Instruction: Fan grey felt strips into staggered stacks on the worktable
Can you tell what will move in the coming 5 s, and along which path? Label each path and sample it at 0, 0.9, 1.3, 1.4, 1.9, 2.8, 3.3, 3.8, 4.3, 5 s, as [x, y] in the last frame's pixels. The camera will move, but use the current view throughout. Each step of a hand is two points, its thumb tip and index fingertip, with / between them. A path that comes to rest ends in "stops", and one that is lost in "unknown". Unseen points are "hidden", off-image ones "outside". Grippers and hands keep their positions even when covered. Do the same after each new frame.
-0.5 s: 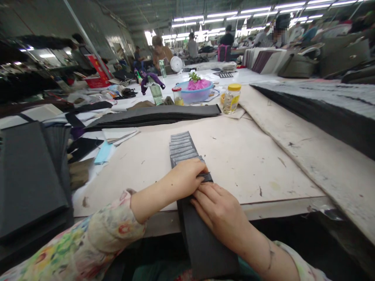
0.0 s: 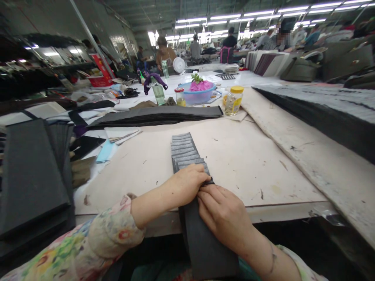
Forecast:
left hand: [204, 182]/[210, 184] [188, 186]/[192, 188] [174, 194]/[186, 188] [173, 190]/[183, 186] [178, 178]/[180, 178] [199, 175]/[205, 170] [201, 177]/[206, 180] [189, 186]/[194, 177] [187, 187]/[188, 182] [177, 190]/[183, 186]
right hand: [201, 202]/[198, 204] [194, 190]/[193, 187] [191, 194]/[193, 189] [192, 194]/[193, 188] [193, 193]/[193, 186] [195, 193]/[194, 191] [198, 192]/[195, 193] [195, 185]/[196, 185] [191, 184]/[189, 182] [186, 189]/[187, 187]

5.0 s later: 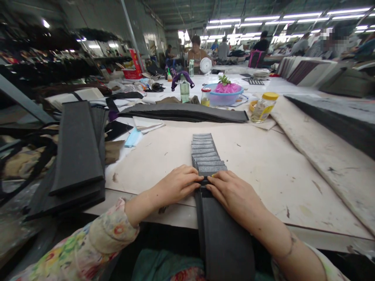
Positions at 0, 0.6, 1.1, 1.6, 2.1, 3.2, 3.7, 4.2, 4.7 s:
stack of dark grey felt strips: [224, 230] [222, 232] [221, 232] [219, 235] [219, 237] [221, 234] [222, 229] stops
left hand: [199, 186]/[204, 183] [203, 168]/[205, 168] [216, 165]/[220, 162] [214, 173]/[221, 171] [214, 172]/[222, 169] [209, 180]/[211, 171] [207, 180]/[206, 176] [196, 180]/[201, 178] [198, 165]/[199, 166]
right hand: [209, 187]/[208, 185] [210, 186]/[208, 182] [208, 189]/[206, 186] [204, 196]/[208, 191] [207, 196]/[207, 190] [215, 182]/[212, 177] [213, 178]/[208, 176] [212, 179]/[209, 180] [211, 179]/[210, 180]

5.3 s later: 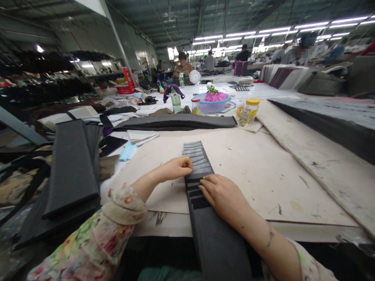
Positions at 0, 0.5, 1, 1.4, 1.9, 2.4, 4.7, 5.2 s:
stack of dark grey felt strips: [216, 236] [215, 236] [213, 236] [215, 234] [216, 233] [217, 232] [217, 234] [193, 177]
left hand: [192, 172]/[192, 171] [204, 176]/[210, 170] [206, 175]/[210, 175] [206, 177]/[210, 179] [189, 180]/[196, 176] [189, 180]/[194, 182] [206, 234]/[195, 195] [206, 216]/[208, 214]
right hand: [202, 187]/[201, 188] [202, 190]/[203, 192] [203, 188]/[202, 190] [207, 189]/[204, 192] [199, 183]/[199, 175] [198, 182]/[198, 182] [216, 252]/[206, 224] unknown

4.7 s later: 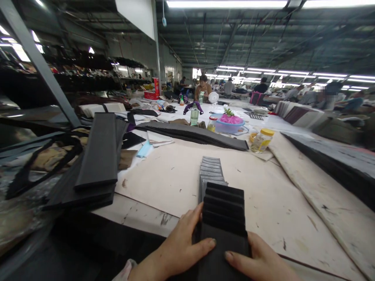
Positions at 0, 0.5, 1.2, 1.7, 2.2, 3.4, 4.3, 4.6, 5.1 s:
stack of dark grey felt strips: [223, 246] [206, 186] [195, 149] stops
stack of dark grey felt strips: [212, 175] [212, 175] [212, 199] [214, 210] [216, 211] [217, 233] [213, 235] [212, 233] [213, 231]
left hand: [211, 244]/[205, 203] [213, 226]/[214, 226] [214, 236]/[217, 229] [212, 229]/[219, 227] [211, 228]/[217, 223] [208, 231]/[198, 198] [205, 249]/[208, 216] [197, 201]/[201, 192] [208, 194]/[206, 198]

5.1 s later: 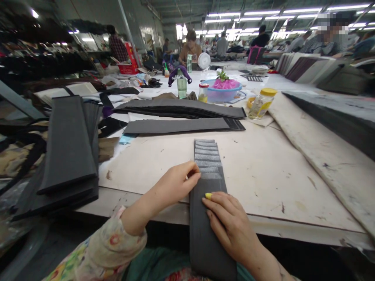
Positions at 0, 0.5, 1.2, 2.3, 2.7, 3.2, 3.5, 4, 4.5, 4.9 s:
left hand: [199, 175]/[198, 179] [214, 179]/[223, 173] [217, 186]/[219, 185] [199, 187]/[199, 185] [187, 179]/[192, 177] [198, 172]/[202, 164] [205, 175]/[215, 166] [212, 174]/[219, 170] [215, 173]/[220, 174] [218, 178]/[219, 180]
right hand: [212, 214]/[203, 201] [213, 213]/[202, 202] [213, 213]/[202, 199] [206, 187]/[202, 183] [204, 192]/[202, 180] [207, 192]/[204, 180] [210, 193]/[206, 183] [213, 193]/[210, 185] stops

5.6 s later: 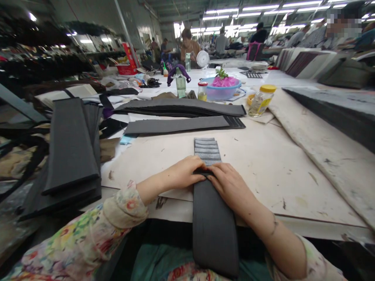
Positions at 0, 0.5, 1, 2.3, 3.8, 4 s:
left hand: [206, 179]/[206, 173] [198, 178]/[198, 174] [191, 179]/[198, 174] [224, 161]/[231, 156] [203, 168]/[207, 162] [204, 168]/[207, 165]
right hand: [210, 177]/[206, 171] [211, 179]/[205, 175] [202, 183]/[200, 175] [207, 182]/[204, 177] [208, 170]/[209, 160] [208, 169]/[209, 165]

